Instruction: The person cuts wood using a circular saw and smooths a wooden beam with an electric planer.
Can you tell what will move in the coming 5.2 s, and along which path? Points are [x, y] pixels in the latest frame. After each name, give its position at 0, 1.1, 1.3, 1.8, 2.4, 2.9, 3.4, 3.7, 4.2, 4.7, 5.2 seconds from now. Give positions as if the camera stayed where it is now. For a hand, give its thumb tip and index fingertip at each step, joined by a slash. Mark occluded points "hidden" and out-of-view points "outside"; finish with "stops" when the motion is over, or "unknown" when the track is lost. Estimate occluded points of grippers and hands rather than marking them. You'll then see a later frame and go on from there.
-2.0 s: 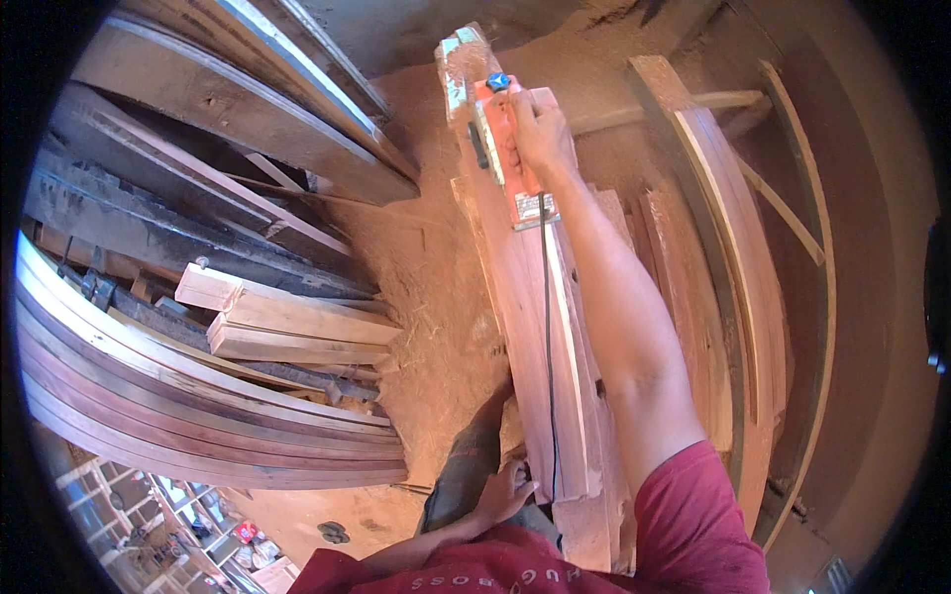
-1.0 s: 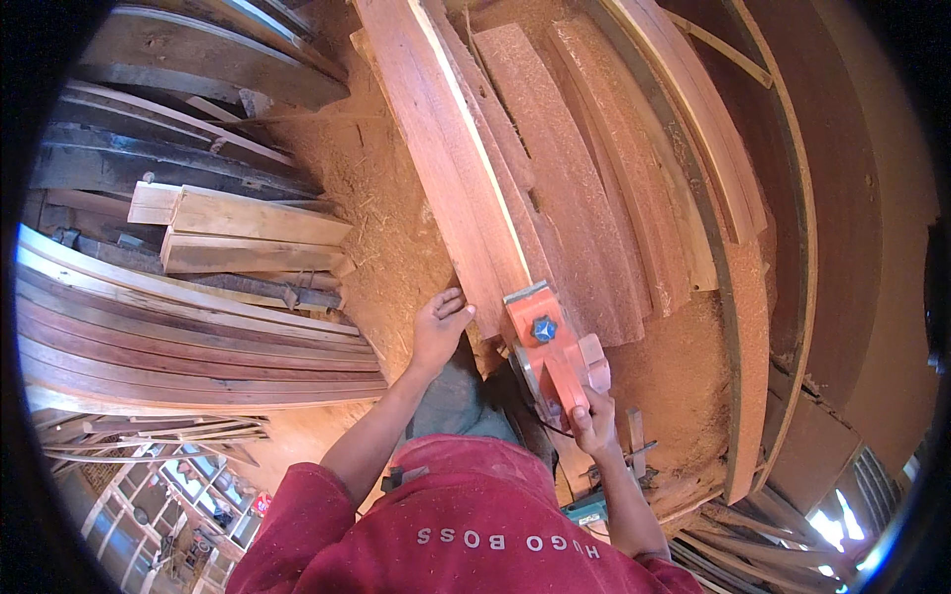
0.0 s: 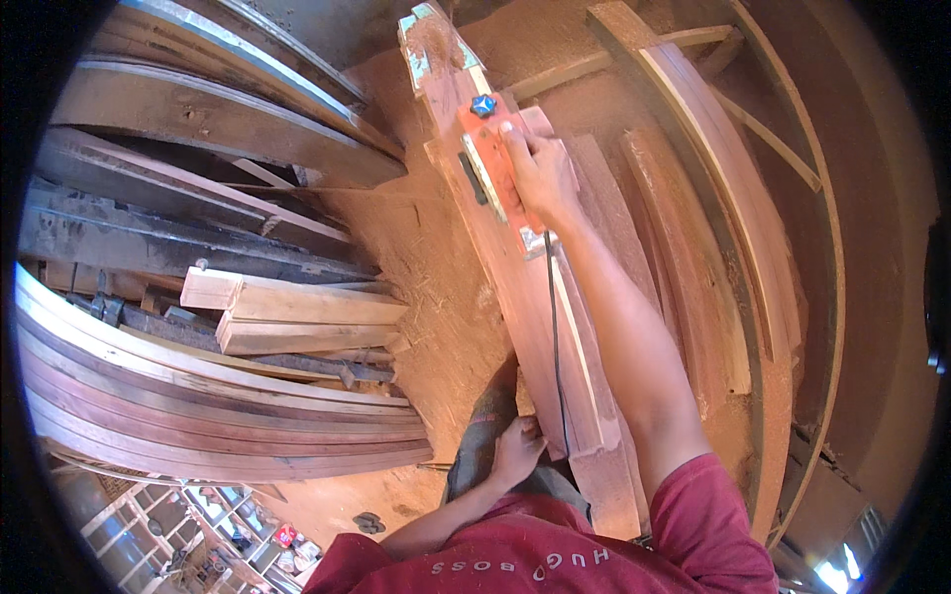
orange electric planer: [508, 168] [595, 439] [608, 476] [580, 365] [601, 445] [552, 288] [484, 124] [467, 87] [566, 416] [554, 437] [551, 430]
left hand: [545, 438]/[535, 423] [525, 420]/[530, 410] [534, 421]/[526, 404] [540, 427]/[532, 410] [537, 426]/[526, 407] [540, 434]/[535, 420] [545, 439]/[535, 427] [545, 443]/[534, 425] [499, 399]/[533, 403] [492, 401]/[544, 401] [493, 390]/[540, 392]
right hand: [504, 132]/[507, 157] [607, 474]/[602, 457] [617, 517]/[610, 502] [590, 375]/[582, 359] [612, 482]/[604, 470] [559, 285]/[554, 296] [476, 70]/[478, 108] [455, 26]/[467, 49] [580, 436]/[573, 420] [562, 468]/[560, 447] [566, 454]/[565, 434]

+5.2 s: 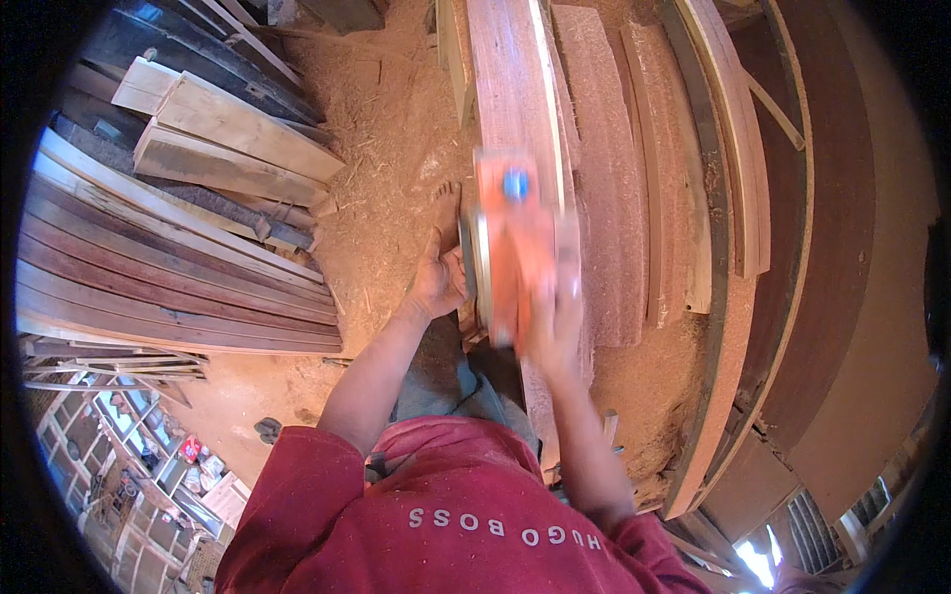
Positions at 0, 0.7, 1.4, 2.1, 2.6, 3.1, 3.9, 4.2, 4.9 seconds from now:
orange electric planer: [517, 249] [501, 82] [485, 47] [519, 238] outside outside [520, 320] [512, 143] outside
left hand: [435, 226]/[490, 240] [443, 230]/[492, 257] [435, 212]/[488, 235] [439, 206]/[491, 227] [449, 214]/[491, 246] [443, 219]/[491, 247] [439, 203]/[490, 232] [438, 212]/[488, 231] [454, 228]/[489, 258]
right hand: [537, 282]/[532, 266] [523, 78]/[515, 115] [507, 10]/[504, 47] [528, 283]/[518, 282] outside outside [526, 378]/[518, 367] [520, 163]/[514, 171] outside

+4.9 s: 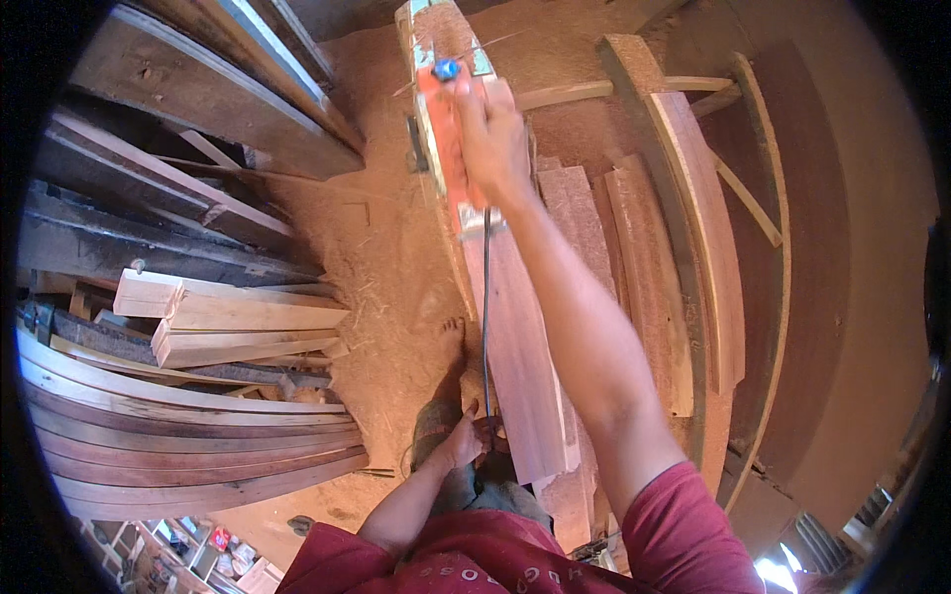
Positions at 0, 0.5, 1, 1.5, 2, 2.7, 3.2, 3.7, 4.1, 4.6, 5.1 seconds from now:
orange electric planer: [462, 141] [482, 260] [557, 521] [629, 545] [624, 538] [627, 539] [595, 527] [549, 506] [544, 483] [527, 421] [504, 328]
reddish wooden plank with a pale edge: [501, 260] [501, 260] [501, 260] [566, 360] [597, 380] [623, 407] [513, 340] [510, 314] stops
left hand: [470, 401]/[502, 422] [472, 415]/[515, 432] [484, 425]/[511, 431] outside/[573, 585] outside outside [501, 448]/[500, 439] [453, 404]/[491, 402] [454, 406]/[500, 409] [454, 406]/[499, 415] [480, 423]/[492, 423]
right hand: [465, 92]/[464, 125] [498, 210]/[495, 220] [569, 551]/[560, 541] [645, 569]/[626, 564] [645, 561]/[624, 556] [642, 556]/[636, 546] [619, 555]/[597, 542] [560, 537]/[549, 524] [554, 510]/[545, 497] [535, 434]/[526, 422] [511, 332]/[504, 333]

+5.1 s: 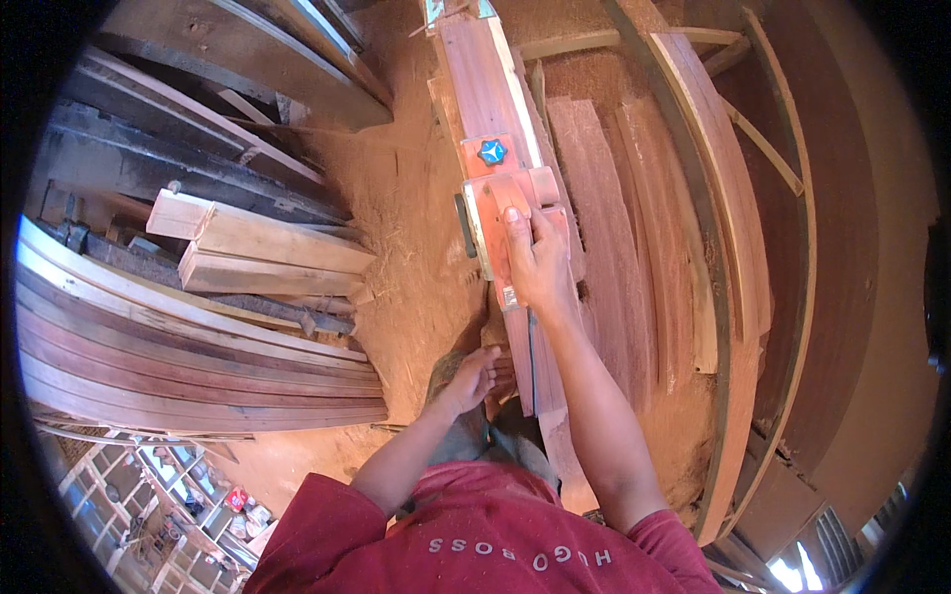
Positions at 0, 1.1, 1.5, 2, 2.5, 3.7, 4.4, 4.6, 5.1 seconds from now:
orange electric planer: [505, 217] [472, 33] [536, 352] [547, 418] [524, 299] [470, 42] [566, 404] [571, 430] [562, 337]
left hand: [490, 350]/[503, 353] [521, 376]/[524, 358] [458, 294]/[492, 301] [452, 281]/[497, 295] [457, 288]/[506, 301] [509, 331]/[504, 318] [483, 354]/[502, 354] stops
right hand: [510, 216]/[507, 228] outside [544, 381]/[543, 358] [547, 463]/[546, 449] [526, 340]/[526, 330] [460, 0]/[474, 16] [580, 441]/[570, 428] [582, 470]/[571, 458] [570, 370]/[564, 362]

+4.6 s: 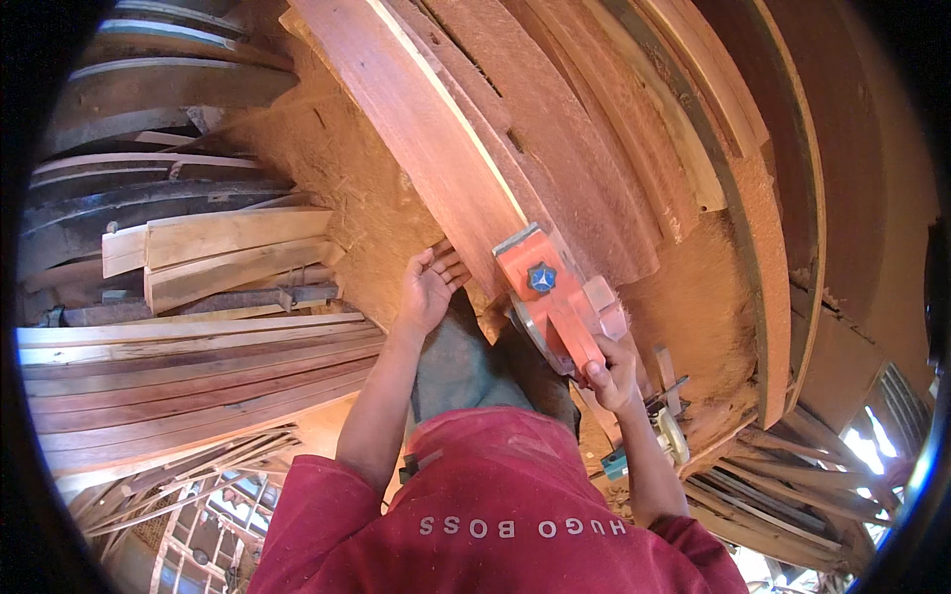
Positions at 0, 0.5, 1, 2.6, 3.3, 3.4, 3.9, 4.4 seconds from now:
orange electric planer: [559, 312] [486, 188] [391, 47] [653, 219] [720, 429] [724, 437] [716, 434] [726, 413]
reddish wooden plank with a pale edge: [425, 134] [425, 134] [425, 134] [390, 79] outside [575, 80] [400, 122] [382, 116]
left hand: [428, 250]/[454, 243] [430, 257]/[450, 249] [463, 260]/[456, 245] [405, 31]/[323, 43] [486, 44]/outside [550, 162]/[615, 54] [404, 146]/[463, 162] [455, 264]/[459, 264]
right hand: [587, 361]/[574, 349] [505, 223]/[506, 221] [388, 46]/[419, 76] [701, 220]/[671, 232] [761, 472]/[730, 456] [759, 483]/[732, 466] [761, 471]/[740, 455] [775, 443]/[743, 434]

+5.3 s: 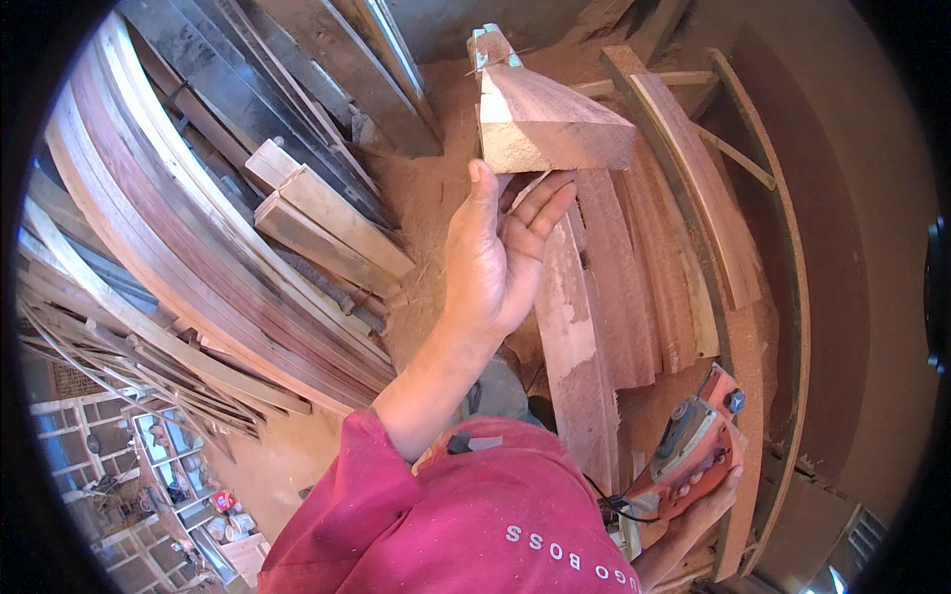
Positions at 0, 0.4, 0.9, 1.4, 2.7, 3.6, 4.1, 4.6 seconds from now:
orange electric planer: [695, 447] [696, 448] [701, 440] [699, 444] [611, 383] [554, 321] [536, 219] [516, 131]
reddish wooden plank with a pale edge: [541, 113] [573, 111] [599, 107] [597, 107] [534, 219] stops
left hand: [466, 163]/[525, 149] [486, 160]/[542, 144] [507, 165]/[561, 145] [506, 160]/[566, 143] [511, 320]/[517, 331] [490, 262]/[528, 280] [493, 261]/[529, 275] [495, 273]/[526, 297]
right hand: [746, 468]/[717, 458] [751, 464]/[724, 450] [754, 457]/[726, 450] [754, 460]/[733, 438] [631, 416]/[611, 421] [555, 352]/[557, 349] [537, 236]/[538, 241] [516, 122]/[521, 133]

